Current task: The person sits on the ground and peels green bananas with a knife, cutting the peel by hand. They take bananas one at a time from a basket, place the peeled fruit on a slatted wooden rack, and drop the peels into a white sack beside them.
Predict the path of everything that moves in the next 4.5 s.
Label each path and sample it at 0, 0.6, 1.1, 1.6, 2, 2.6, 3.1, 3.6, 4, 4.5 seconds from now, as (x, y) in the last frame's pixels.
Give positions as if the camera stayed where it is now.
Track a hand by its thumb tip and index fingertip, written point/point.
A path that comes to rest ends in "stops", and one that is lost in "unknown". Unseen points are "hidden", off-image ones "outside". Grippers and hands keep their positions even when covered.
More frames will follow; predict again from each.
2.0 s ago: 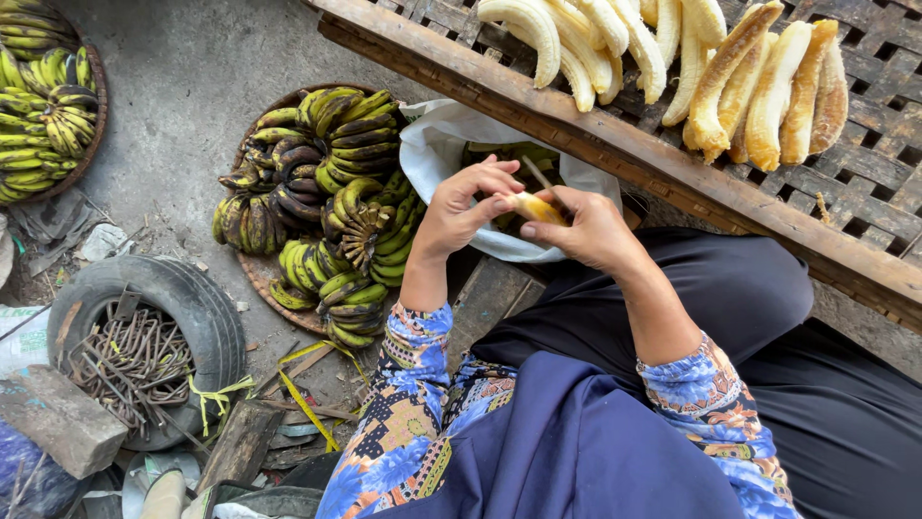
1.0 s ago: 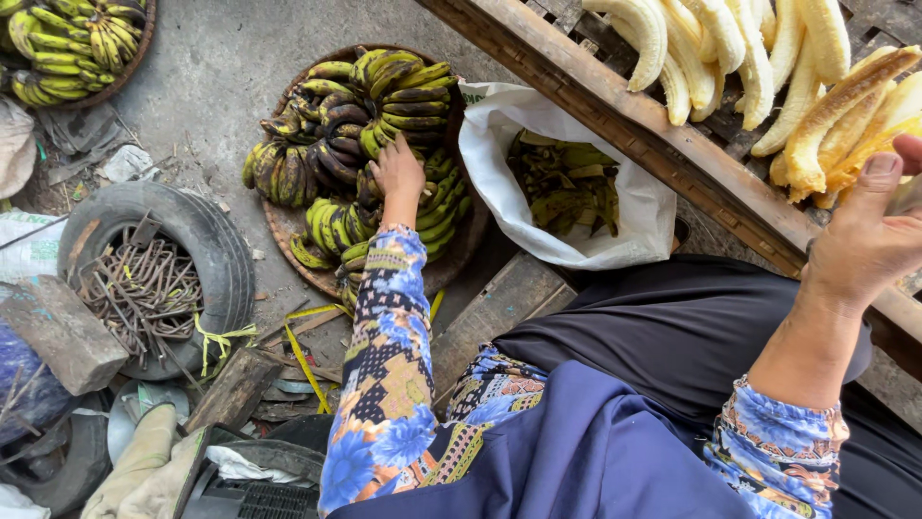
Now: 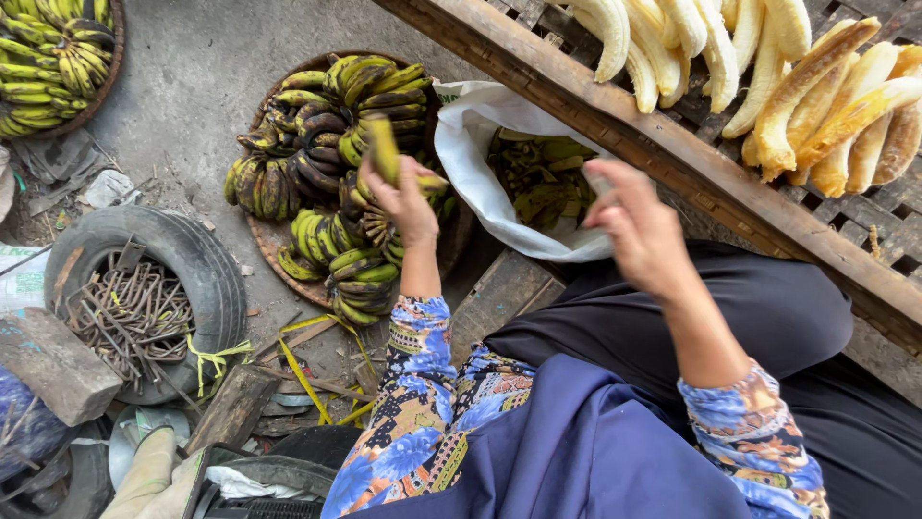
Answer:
kitchen knife with dark handle: (601, 190) (551, 208) (536, 194) (550, 161) (554, 173) (550, 173) (568, 160) (541, 186) (550, 160) (575, 179)
green banana with pale flesh: (383, 151) (535, 201) (533, 191) (499, 193) (422, 159) (531, 198) (526, 203) (509, 192) (520, 196) (474, 200)
green banana peel: hidden hidden hidden hidden hidden hidden hidden (521, 177) (534, 169) (552, 183)
left hand: (407, 159)/(377, 146) (543, 212)/(533, 177) (537, 201)/(525, 175) (512, 194)/(492, 172) (399, 174)/(374, 149) (513, 180)/(530, 168) (505, 177)/(526, 166) (493, 171)/(507, 159) (498, 167)/(521, 160) (445, 168)/(459, 158)
right hand: (606, 209)/(597, 162) (556, 220)/(556, 173) (535, 203)/(548, 179) (559, 167)/(552, 178) (564, 177)/(568, 189) (535, 174)/(545, 160) (545, 170)/(541, 172) (532, 188)/(537, 182) (546, 179)/(547, 178) (559, 170)/(559, 168)

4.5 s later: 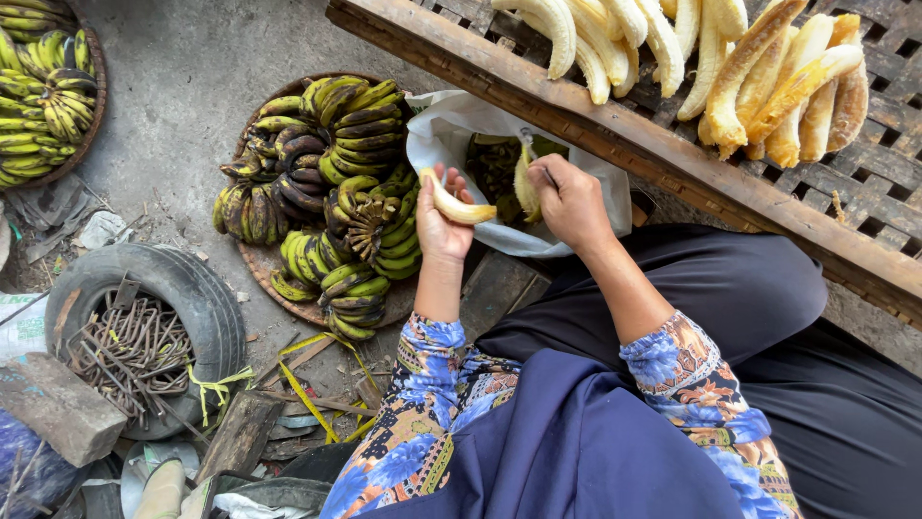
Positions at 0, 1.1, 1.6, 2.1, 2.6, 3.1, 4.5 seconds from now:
kitchen knife with dark handle: (547, 176) (847, 188) (813, 181) (788, 182) (771, 181) (553, 180) (509, 202)
green banana with pale flesh: (455, 206) (752, 71) stops
green banana with golden flesh: hidden hidden hidden (350, 196) (314, 235) (456, 181) (512, 208)
left hand: (425, 178)/(438, 167) (459, 149)/(454, 135) (358, 172)/(344, 160) (372, 188)/(344, 180) (331, 225)/(312, 244) (465, 197)/(439, 172) (514, 213)/(496, 186)
right hand: (531, 169)/(531, 166) (862, 167)/(856, 154) (849, 160)/(844, 150) (811, 160)/(818, 152) (794, 152)/(790, 150) (568, 200)/(557, 155) (519, 215)/(530, 192)

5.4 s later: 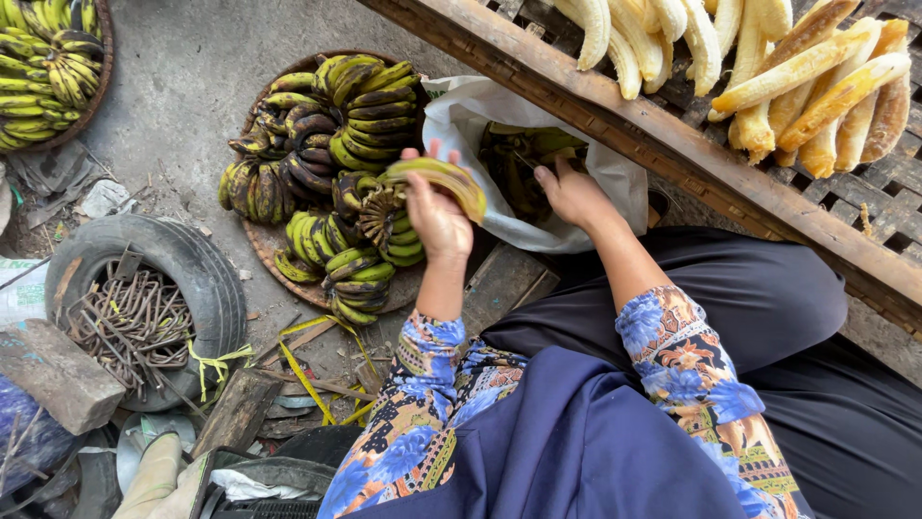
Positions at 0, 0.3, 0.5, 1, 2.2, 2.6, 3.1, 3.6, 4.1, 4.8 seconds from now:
kitchen knife with dark handle: (526, 174) (527, 167) (515, 182) (555, 148) hidden (522, 180) (533, 168) (523, 173) (545, 150) (550, 145)
green banana with golden flesh: (439, 179) (512, 199) (519, 204) (520, 200) (510, 179) (517, 175) (508, 176) (508, 178) (514, 176) (510, 182)
left hand: (409, 176)/(406, 151) (497, 193)/(506, 173) (505, 195)/(510, 177) (467, 185)/(482, 184) (486, 174)/(502, 157) (512, 175)/(506, 162) (491, 167)/(500, 150) (509, 172)/(495, 156) (522, 172)/(523, 156) (496, 168)/(509, 152)
right hand: (535, 166)/(555, 152) (511, 184)/(517, 166) (517, 189)/(516, 171) (538, 157)/(538, 166) (528, 185)/(536, 164) (529, 183)/(526, 167) (523, 186)/(531, 169) (538, 187)/(533, 172) (538, 169)/(539, 169) (535, 172)/(538, 175)

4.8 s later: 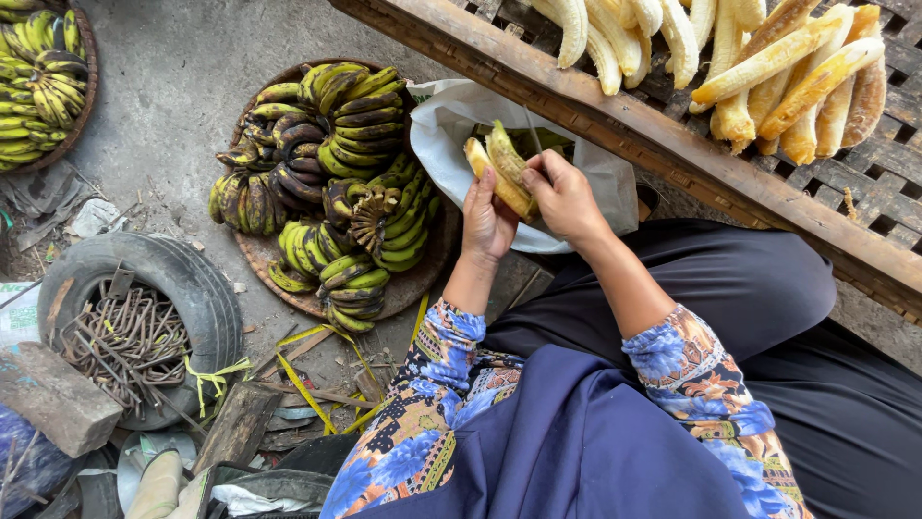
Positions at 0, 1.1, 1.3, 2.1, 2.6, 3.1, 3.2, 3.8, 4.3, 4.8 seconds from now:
kitchen knife with dark handle: (537, 144) (849, 178) (831, 172) (774, 165) (743, 158) (534, 190) (533, 188) (517, 199) (514, 191) (514, 183)
green banana with golden flesh: (498, 183) (753, 38) (836, 24) hidden hidden (920, 10) stops
dark overripe banana: hidden hidden hidden (344, 189) (334, 214) (506, 187) (510, 189) (512, 194) (516, 187) (521, 185)
green banana peel: (509, 159) (516, 181) (516, 181) (516, 181) (516, 181) hidden hidden hidden hidden hidden
left hand: (485, 169)/(497, 153) outside (706, 12)/outside (358, 176)/(338, 187) (335, 229)/(317, 246) (515, 198)/(497, 168) (523, 203)/(507, 173) (519, 206)/(505, 166) (519, 203)/(508, 166) (522, 197)/(515, 177)
right hand: (524, 172)/(527, 174) (886, 151)/(863, 140) (865, 141)/(842, 135) (806, 129)/(787, 135) (739, 128)/(724, 133) (538, 201)/(542, 145) (540, 198)/(539, 150) (525, 209)/(526, 169) (517, 200)/(528, 169) (516, 191)/(534, 171)

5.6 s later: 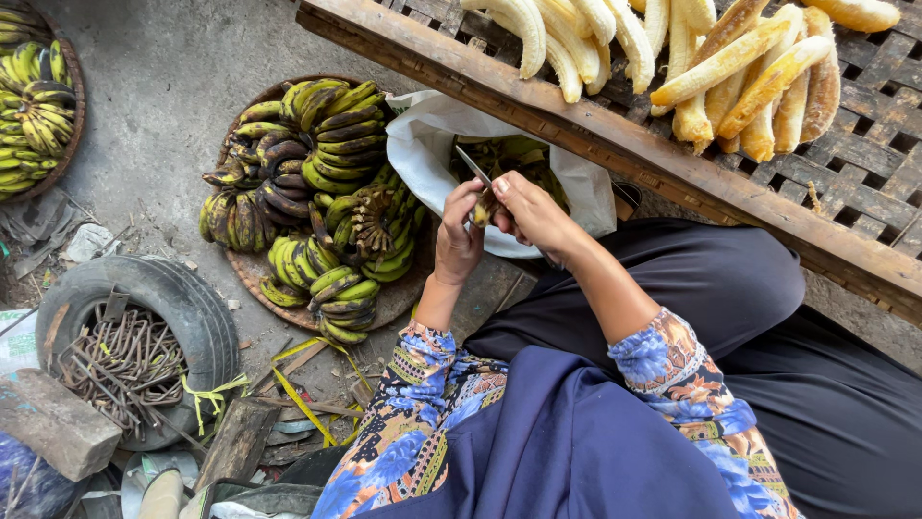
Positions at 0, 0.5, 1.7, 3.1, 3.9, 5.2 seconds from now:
kitchen knife with dark handle: (483, 176) (508, 163) (490, 184) (527, 162) (529, 138) outside
dark overripe banana: (483, 209) (438, 211) (461, 176) (494, 189) (483, 190) (713, 32)
left hand: (484, 212)/(473, 198) (445, 221)/(412, 218) (461, 175)/(450, 170) (483, 173)/(496, 156) (462, 179)/(472, 159) (677, 2)/outside
right hand: (500, 182)/(494, 201) (517, 166)/(528, 174) (496, 193)/(502, 177) (506, 165)/(502, 173) (519, 157)/(520, 163) outside

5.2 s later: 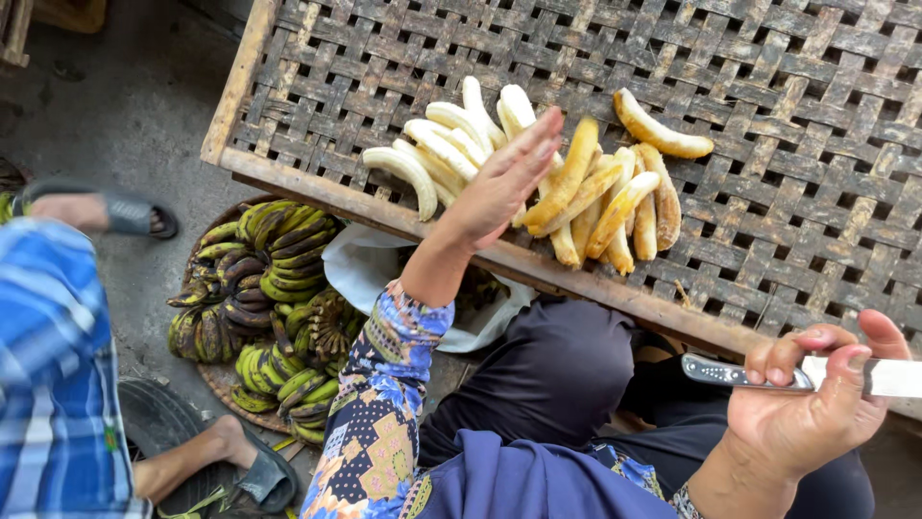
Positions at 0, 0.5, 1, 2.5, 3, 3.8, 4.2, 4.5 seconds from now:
kitchen knife with dark handle: (821, 376) (856, 389) (818, 344) (798, 338) (782, 324) (613, 313) (342, 348) (323, 329)
green banana on a brown stalk: hidden hidden hidden (322, 317) (341, 310) (296, 323) (314, 300) (299, 322)
left hand: (543, 143)/(552, 108) (340, 271)/(325, 262) (381, 303)/(354, 275) (347, 312)/(311, 300) (349, 297)/(343, 278) (274, 341)/(267, 335) (293, 328)/(287, 322) (279, 354)/(289, 338)
right hand: (855, 352)/(862, 333) (869, 387)/(894, 378) (816, 349)/(832, 329) (847, 306)/(831, 310) (829, 287)/(808, 296) (560, 332)/(559, 311) (344, 375)/(328, 338) (332, 348)/(335, 330)

